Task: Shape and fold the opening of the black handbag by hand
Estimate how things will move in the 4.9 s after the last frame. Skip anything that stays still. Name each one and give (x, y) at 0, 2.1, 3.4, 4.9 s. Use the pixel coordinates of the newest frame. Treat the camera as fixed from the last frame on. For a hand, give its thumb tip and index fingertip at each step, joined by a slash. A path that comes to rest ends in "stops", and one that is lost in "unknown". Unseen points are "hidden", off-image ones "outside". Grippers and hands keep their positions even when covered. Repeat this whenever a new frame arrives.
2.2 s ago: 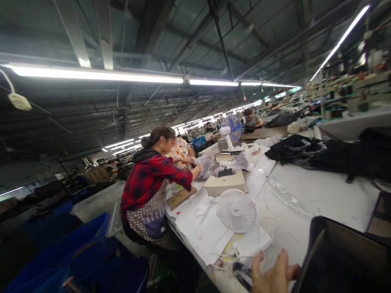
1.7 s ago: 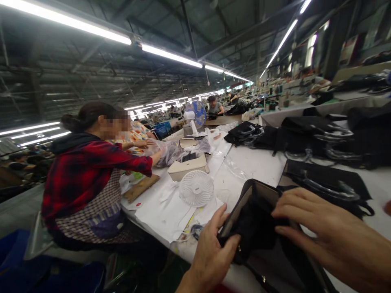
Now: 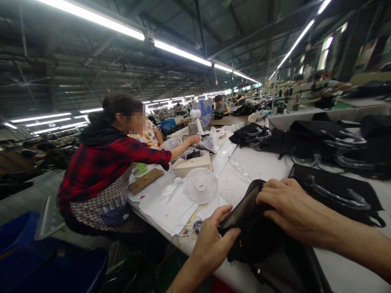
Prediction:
black handbag: (272, 243) (264, 236) stops
left hand: (235, 231)/(233, 208) (229, 210)/(233, 218) (227, 206)/(229, 213) (236, 204)/(238, 209)

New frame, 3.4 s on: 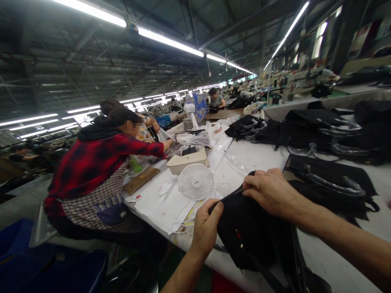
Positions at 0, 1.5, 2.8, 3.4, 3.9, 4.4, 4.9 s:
left hand: (222, 203)/(225, 210) (231, 200)/(234, 205) (234, 200)/(239, 208) (234, 201)/(238, 209) (227, 210)/(224, 211) (226, 203)/(225, 210) (242, 198)/(238, 196)
right hand: (247, 190)/(247, 194) (248, 188)/(247, 191) (252, 188)/(256, 194) (252, 187)/(251, 189) (252, 186)/(251, 191) (252, 187)/(253, 193) (254, 185)/(255, 193)

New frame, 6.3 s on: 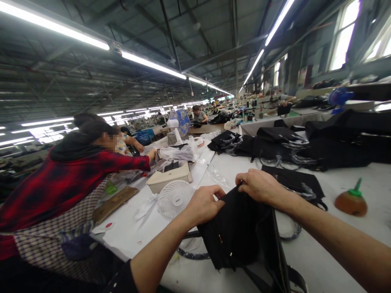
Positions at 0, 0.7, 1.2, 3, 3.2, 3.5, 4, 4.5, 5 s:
black handbag: (241, 232) (241, 233) (247, 238) (253, 246) (261, 242) (259, 234) (261, 235) (256, 233) (256, 233)
left hand: (222, 204)/(225, 202) (231, 198)/(232, 196) (238, 192)/(236, 193) (229, 204)/(239, 182) (222, 197)/(236, 183) (227, 202)/(237, 189) (254, 208)/(256, 197) (253, 192)/(250, 193) (252, 189)/(248, 191)
right hand: (241, 187)/(237, 185) (240, 184)/(239, 185) (248, 185)/(244, 178) unknown

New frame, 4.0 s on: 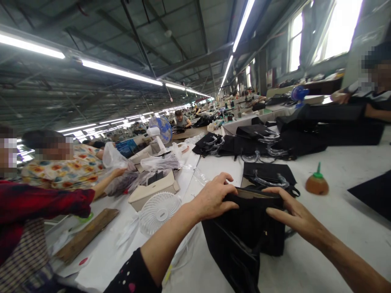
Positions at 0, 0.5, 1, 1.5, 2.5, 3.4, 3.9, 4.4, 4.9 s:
black handbag: (246, 234) (241, 233) (242, 234) (240, 231) (242, 229) (243, 225) (245, 225) stops
left hand: (237, 208)/(237, 197) (234, 192)/(232, 194) (233, 190)/(229, 193) (230, 187)/(227, 190) (217, 186)/(218, 189) (208, 197)/(207, 186) (212, 193)/(211, 188) (210, 191)/(208, 191) (205, 196)/(204, 193)
right hand: (267, 207)/(265, 192) (259, 195)/(260, 192) (258, 192)/(262, 196) (249, 188)/(251, 193) (240, 186)/(244, 192) (229, 184)/(234, 190) (229, 185)/(235, 191) (219, 185)/(217, 186) (220, 185)/(220, 188)

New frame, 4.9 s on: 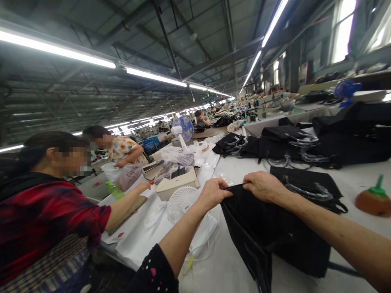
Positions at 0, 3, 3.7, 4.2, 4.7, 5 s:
black handbag: (274, 234) (275, 250) (270, 260) stops
left hand: (230, 194)/(229, 192) (230, 235)/(228, 222) (228, 224)/(229, 220) (229, 226)/(229, 223) (228, 224)/(228, 223) (229, 221)/(229, 224)
right hand: (246, 185)/(246, 189) (286, 208)/(280, 201) (245, 208)/(250, 215) stops

